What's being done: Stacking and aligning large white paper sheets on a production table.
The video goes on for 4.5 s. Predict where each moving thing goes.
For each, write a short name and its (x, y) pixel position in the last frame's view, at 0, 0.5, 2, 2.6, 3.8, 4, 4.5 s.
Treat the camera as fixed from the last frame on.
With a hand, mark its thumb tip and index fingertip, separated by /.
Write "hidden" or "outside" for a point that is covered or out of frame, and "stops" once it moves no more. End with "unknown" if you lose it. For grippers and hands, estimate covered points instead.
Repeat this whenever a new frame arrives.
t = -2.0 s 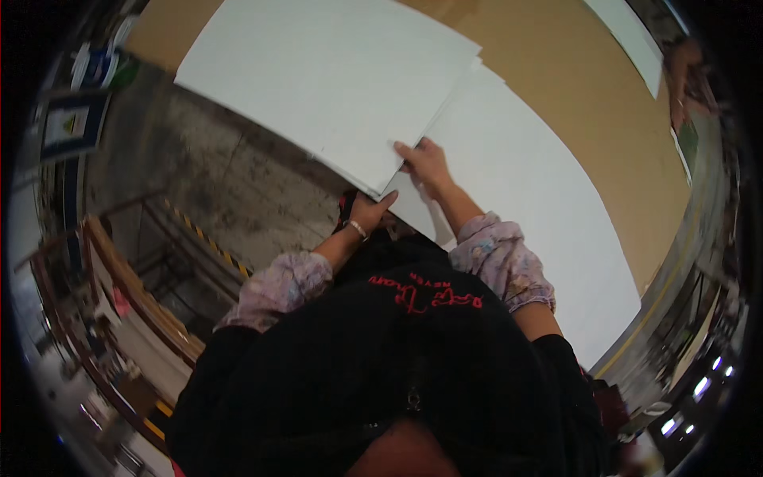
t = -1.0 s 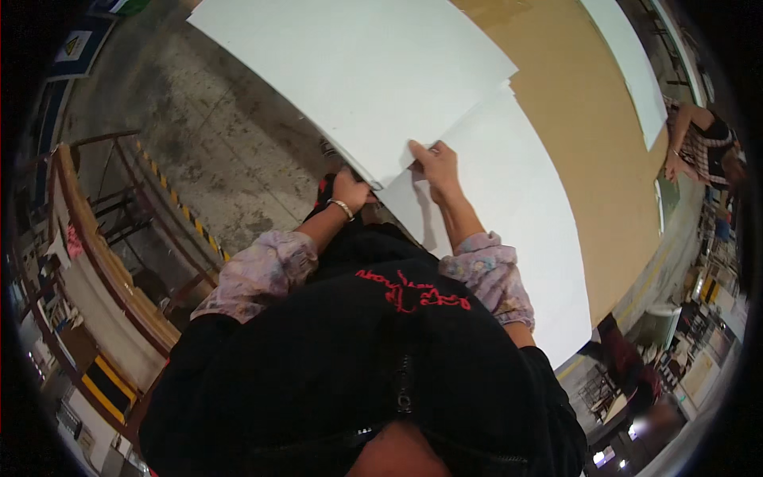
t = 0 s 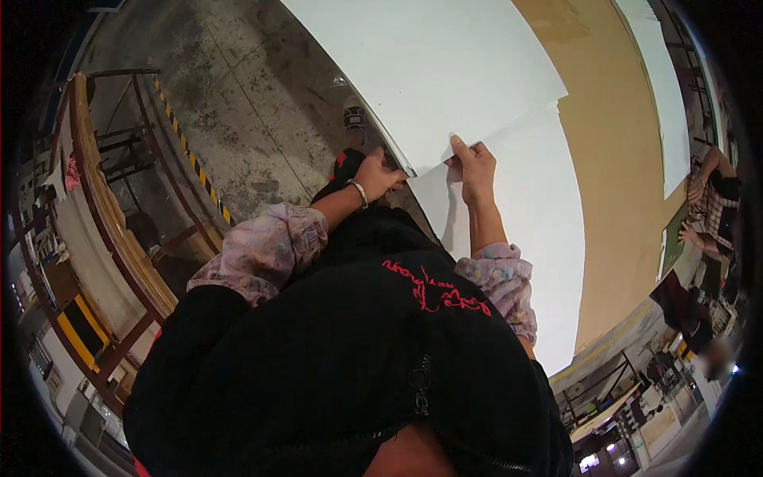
left hand: (407, 170)/(396, 160) (408, 180)/(402, 152) (400, 173)/(393, 156) (411, 178)/(402, 163) (414, 185)/(398, 168) (416, 182)/(403, 165) (412, 178)/(406, 160)
right hand: (453, 137)/(462, 155) (466, 153)/(463, 149) (472, 161)/(468, 161) (465, 154)/(464, 161) stops

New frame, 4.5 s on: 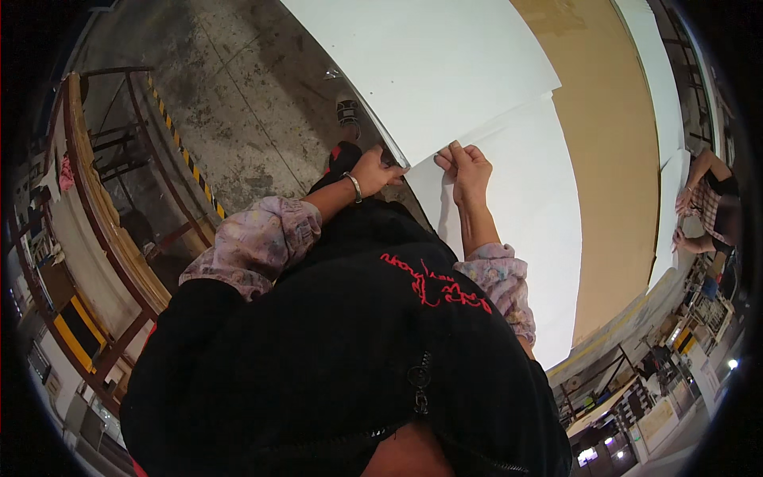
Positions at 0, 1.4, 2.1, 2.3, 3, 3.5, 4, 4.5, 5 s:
stack of large white paper sheets: (420, 50) (421, 40) outside outside (399, 21) (419, 26) (417, 23) outside outside
left hand: (405, 169)/(398, 151) (410, 159)/(402, 150) (396, 166)/(363, 126) (396, 166)/(363, 130) (401, 149)/(401, 127) (404, 109)/(386, 124) (395, 113)/(377, 117) (396, 122)/(391, 134) (362, 71)/(374, 96)
right hand: (455, 142)/(457, 151) (454, 136)/(453, 145) (532, 78)/(547, 76) (516, 78)/(527, 80) (537, 81)/(545, 85) (546, 79)/(549, 89) (547, 80)/(547, 81) (548, 96)/(547, 97) (530, 39)/(539, 38)

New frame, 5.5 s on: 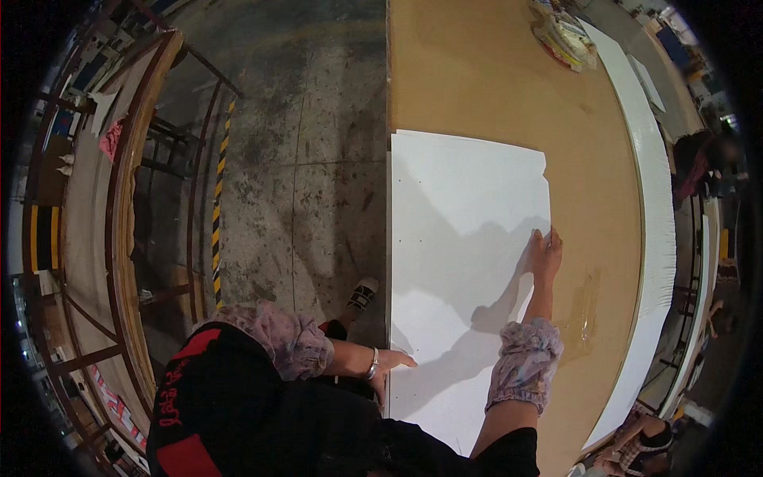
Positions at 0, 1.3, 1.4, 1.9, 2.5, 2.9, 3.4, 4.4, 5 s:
stack of large white paper sheets: (467, 280) (456, 275) (457, 276) (461, 280) (477, 247) (490, 250) (471, 273) (449, 261) (457, 346)
left hand: (418, 362)/(412, 385) (402, 359)/(393, 385) (403, 357)/(394, 385) (406, 356)/(393, 389) (406, 360)/(390, 388) (391, 353)/(381, 373) (386, 348)/(382, 369) (406, 353)/(395, 373) (406, 351)/(392, 359)
right hand: (536, 231)/(552, 225) (421, 157)/(437, 138) (422, 157)/(438, 140) (418, 153)/(431, 138) (384, 156)/(394, 136) (435, 141)/(459, 133) (526, 169)/(540, 176) (556, 212)/(570, 210) (528, 396)/(542, 389)

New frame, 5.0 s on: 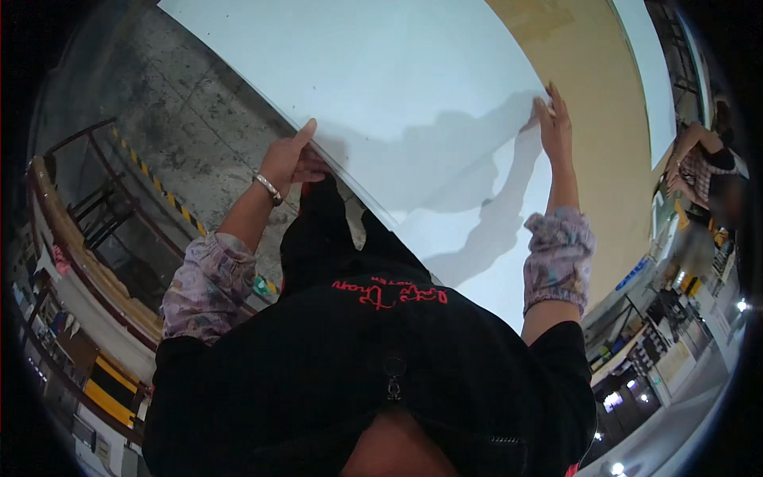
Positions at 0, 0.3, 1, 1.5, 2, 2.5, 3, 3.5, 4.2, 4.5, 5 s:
stack of large white paper sheets: (381, 78) (377, 81) (379, 79) (350, 68) (329, 50) (327, 38) (316, 32) (325, 21) (342, 49) (352, 40) (347, 50)
left hand: (316, 122)/(324, 147) (323, 125)/(323, 139) (358, 158)/(352, 151) (335, 153)/(326, 143) (331, 161)/(326, 155) (340, 165)/(299, 153) (333, 170)/(321, 162) (348, 161)/(357, 165) (361, 181)/(354, 181) (357, 175)/(364, 178) (356, 179)/(353, 192)
right hand: (538, 100)/(551, 86) (520, 95)/(528, 83) (518, 90)/(531, 76) (524, 84)/(516, 83) (526, 84)/(519, 98) (522, 84)/(511, 90) (511, 71)/(508, 76) (515, 88)/(517, 66) (502, 68)/(513, 77) (531, 70)/(524, 72) (513, 71)/(510, 84)

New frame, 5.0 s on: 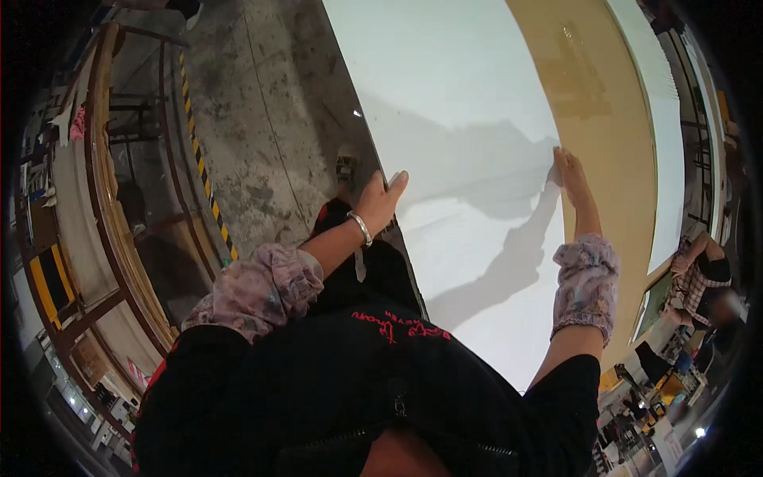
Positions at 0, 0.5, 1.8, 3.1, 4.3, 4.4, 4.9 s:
stack of large white paper sheets: (441, 72) (455, 76) (455, 85) (458, 109) (454, 100) (454, 98) (461, 106)
left hand: (403, 173)/(391, 189) (402, 181)/(395, 190) (402, 178)/(399, 194) (393, 166)/(392, 184) (376, 152)/(383, 183) (389, 160)/(380, 180) (385, 153)/(382, 179)
right hand: (557, 143)/(550, 155) (561, 143)/(560, 155) (555, 137)/(553, 157) (551, 130)/(555, 149) stops

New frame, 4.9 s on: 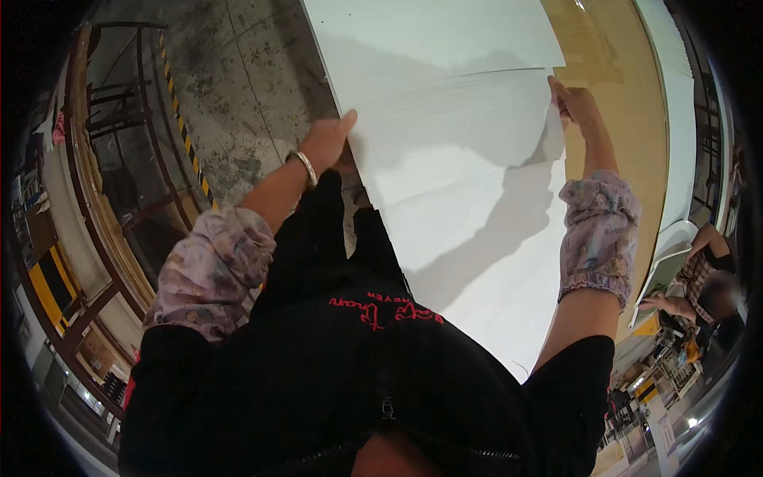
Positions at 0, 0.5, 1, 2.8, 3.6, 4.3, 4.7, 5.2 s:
stack of large white paper sheets: (439, 54) (439, 57) (436, 53) (424, 12) (386, 0) (417, 4) (407, 20) (421, 53)
left hand: (353, 109)/(353, 138) (351, 109)/(350, 139) (349, 111)/(350, 136) (347, 132)/(349, 109) (307, 101)/(316, 112) (322, 98)/(325, 111) (334, 103)/(330, 128) (336, 106)/(332, 132)
right hand: (549, 76)/(554, 101) (551, 72)/(556, 98) (548, 75)/(559, 98) (549, 70)/(559, 96) (502, 45)/(513, 59) (518, 64)/(531, 73) (539, 74)/(546, 93) (535, 74)/(543, 96)

